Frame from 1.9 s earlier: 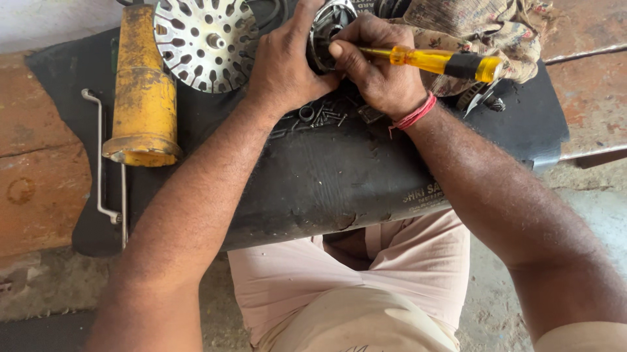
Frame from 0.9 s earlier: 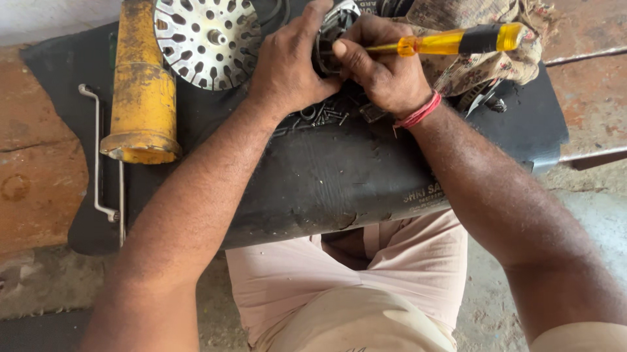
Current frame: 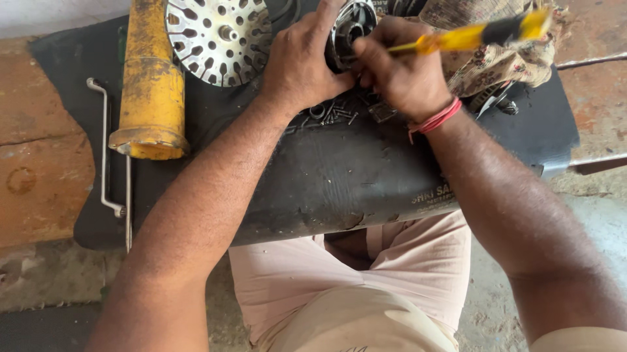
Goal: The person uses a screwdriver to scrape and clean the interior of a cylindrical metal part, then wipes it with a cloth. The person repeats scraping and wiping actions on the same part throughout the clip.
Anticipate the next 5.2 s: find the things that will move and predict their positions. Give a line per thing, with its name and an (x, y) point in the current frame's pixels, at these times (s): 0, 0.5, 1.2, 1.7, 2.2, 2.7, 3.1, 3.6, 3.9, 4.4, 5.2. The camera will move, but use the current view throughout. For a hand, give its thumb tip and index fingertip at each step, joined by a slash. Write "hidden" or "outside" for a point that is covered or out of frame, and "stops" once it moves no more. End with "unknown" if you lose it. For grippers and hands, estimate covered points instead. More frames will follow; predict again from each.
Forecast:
cylindrical metal gear housing: (350, 34) (349, 33) (356, 34) (354, 36) (354, 35) (360, 25) (333, 26) (351, 42) stops
yellow screwdriver with black band: (439, 42) (423, 72) (420, 72) (436, 42) (502, 27) (496, 41) (485, 44) (448, 50) (419, 73) (434, 50) (505, 50)
left hand: (356, 69)/outside (354, 65)/outside (354, 65)/outside (352, 67)/outside (354, 71)/outside (319, 34)/(368, 15) (324, 54)/outside (337, 71)/(347, 3) (338, 76)/(348, 3) (337, 76)/(348, 7) (336, 70)/(344, 5)
right hand: (360, 41)/(368, 55) (359, 48)/(369, 56) (353, 60)/(365, 64) (368, 41)/(374, 48) (416, 1)/(406, 16) (434, 0)/(418, 5) (403, 26)/(404, 22) (386, 50)/(386, 48) (378, 58)/(380, 55) (371, 43)/(375, 45) outside/(531, 14)

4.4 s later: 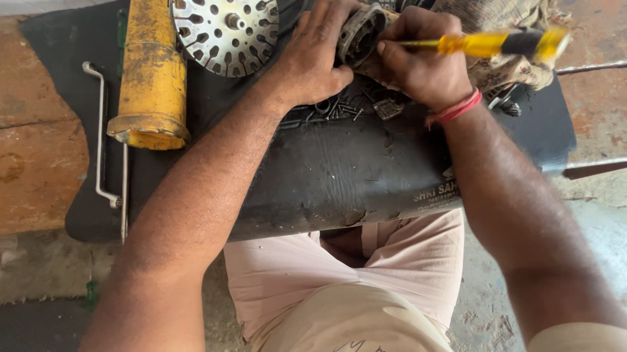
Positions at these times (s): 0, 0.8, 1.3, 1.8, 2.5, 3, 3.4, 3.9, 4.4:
cylindrical metal gear housing: (362, 35) (358, 37) (355, 26) (348, 16) (340, 9) (345, 8) (366, 19) (341, 31) (367, 37)
yellow screwdriver with black band: (460, 45) (532, 48) (591, 51) stops
stained floral cloth: (490, 54) (490, 54) (490, 54) (473, 43) (448, 26) (459, 20) (462, 20) (457, 23) (455, 24)
left hand: (342, 71)/(358, 2) (342, 66)/outside (340, 59)/outside (344, 55)/outside (346, 44)/outside (350, 11)/outside (373, 71)/outside (343, 8)/(350, 48) (363, 84)/(363, 10)
right hand: (380, 39)/(385, 42) outside/(540, 17) (556, 61)/(551, 64) unknown

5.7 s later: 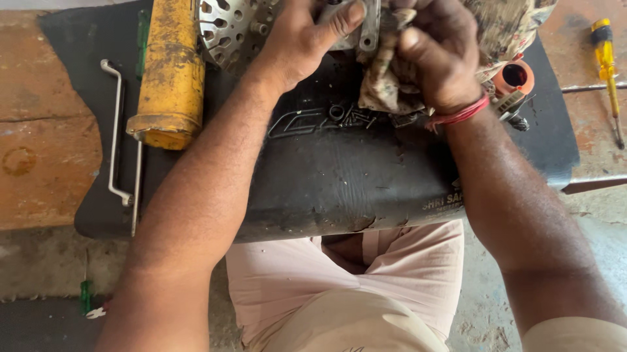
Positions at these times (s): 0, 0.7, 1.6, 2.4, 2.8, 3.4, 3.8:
cylindrical metal gear housing: (353, 26) (347, 43) (369, 36) (352, 25) (334, 11) (337, 14) (387, 40)
stained floral cloth: (482, 37) (470, 41) (480, 41) (432, 56) (411, 62) (421, 56) (446, 55)
left hand: (352, 20)/outside (360, 30)/(354, 24) (371, 84)/outside (356, 58)/outside (352, 31)/outside (357, 36)/outside (376, 90)/(386, 2)
right hand: (403, 37)/(402, 9) (366, 51)/(382, 49) (397, 24)/(408, 23) unknown

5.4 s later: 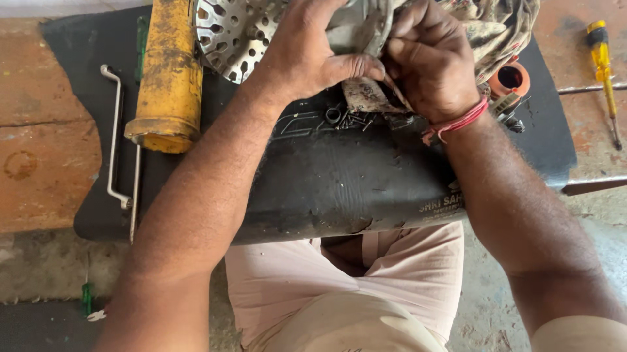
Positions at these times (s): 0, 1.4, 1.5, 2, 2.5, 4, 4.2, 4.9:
cylindrical metal gear housing: (361, 27) (364, 18) (364, 17) (347, 19) (368, 19) (344, 33) (352, 22) (325, 12)
stained floral cloth: (480, 37) (477, 36) (471, 37) (452, 43) (477, 52) (458, 59) (469, 56) (403, 63)
right hand: (396, 40)/(406, 36) (412, 48)/(422, 33) (399, 64)/(408, 57) (355, 84)/(358, 73) (405, 65)/(409, 62) (368, 72)/(372, 64) (374, 65)/(393, 52) (422, 22)/(423, 1)

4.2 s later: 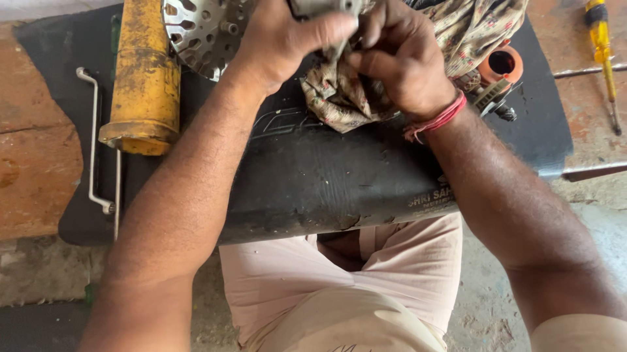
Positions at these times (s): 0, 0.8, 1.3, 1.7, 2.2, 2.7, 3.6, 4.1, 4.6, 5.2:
cylindrical metal gear housing: (328, 14) (297, 5) outside outside outside outside outside outside outside (335, 14)
stained floral cloth: (451, 44) (384, 54) (394, 37) (398, 46) (400, 40) (390, 49) (444, 32) (448, 30) (438, 31) (459, 29)
left hand: (343, 37)/(340, 11) (276, 2)/outside outside (270, 10)/outside (271, 19)/outside (292, 36)/outside outside outside outside (347, 74)/outside
right hand: (354, 57)/(372, 43) (401, 10)/outside (373, 40)/outside (389, 24)/(425, 10) outside (380, 24)/(412, 16) (342, 86)/(320, 76) (358, 83)/(343, 81) (351, 81)/(336, 80) (381, 66)/(385, 58)

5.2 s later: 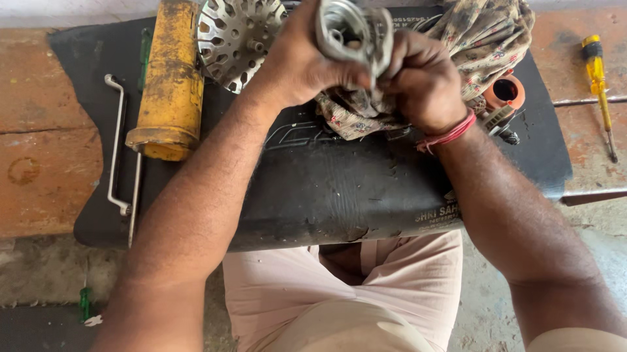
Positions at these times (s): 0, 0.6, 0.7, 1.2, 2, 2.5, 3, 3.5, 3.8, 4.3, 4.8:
cylindrical metal gear housing: (353, 37) (337, 29) (342, 22) (360, 33) (339, 36) (340, 34) (346, 29) (355, 39) (374, 44) (343, 39) (352, 36)
stained floral cloth: (465, 54) (455, 59) (458, 56) (472, 57) (405, 77) (409, 72) (401, 68) (469, 58) (470, 55) (457, 52) (444, 50)
left hand: (362, 91)/(357, 11) (362, 55)/(346, 7) (360, 67)/(351, 14) (377, 65)/(363, 7) (286, 14)/(364, 20) (309, 43)/(367, 29) (337, 29)/(359, 11) (370, 50)/(362, 13) (386, 91)/(371, 0) (311, 20)/outside (318, 3)/outside
right hand: (393, 84)/(397, 78) (372, 91)/(362, 91) (376, 85)/(379, 80) (378, 59)/(407, 54) (425, 28)/(438, 24) (447, 14)/(453, 13) (416, 45)/(429, 25) (387, 46)/(395, 52) (381, 68)/(370, 56) unknown

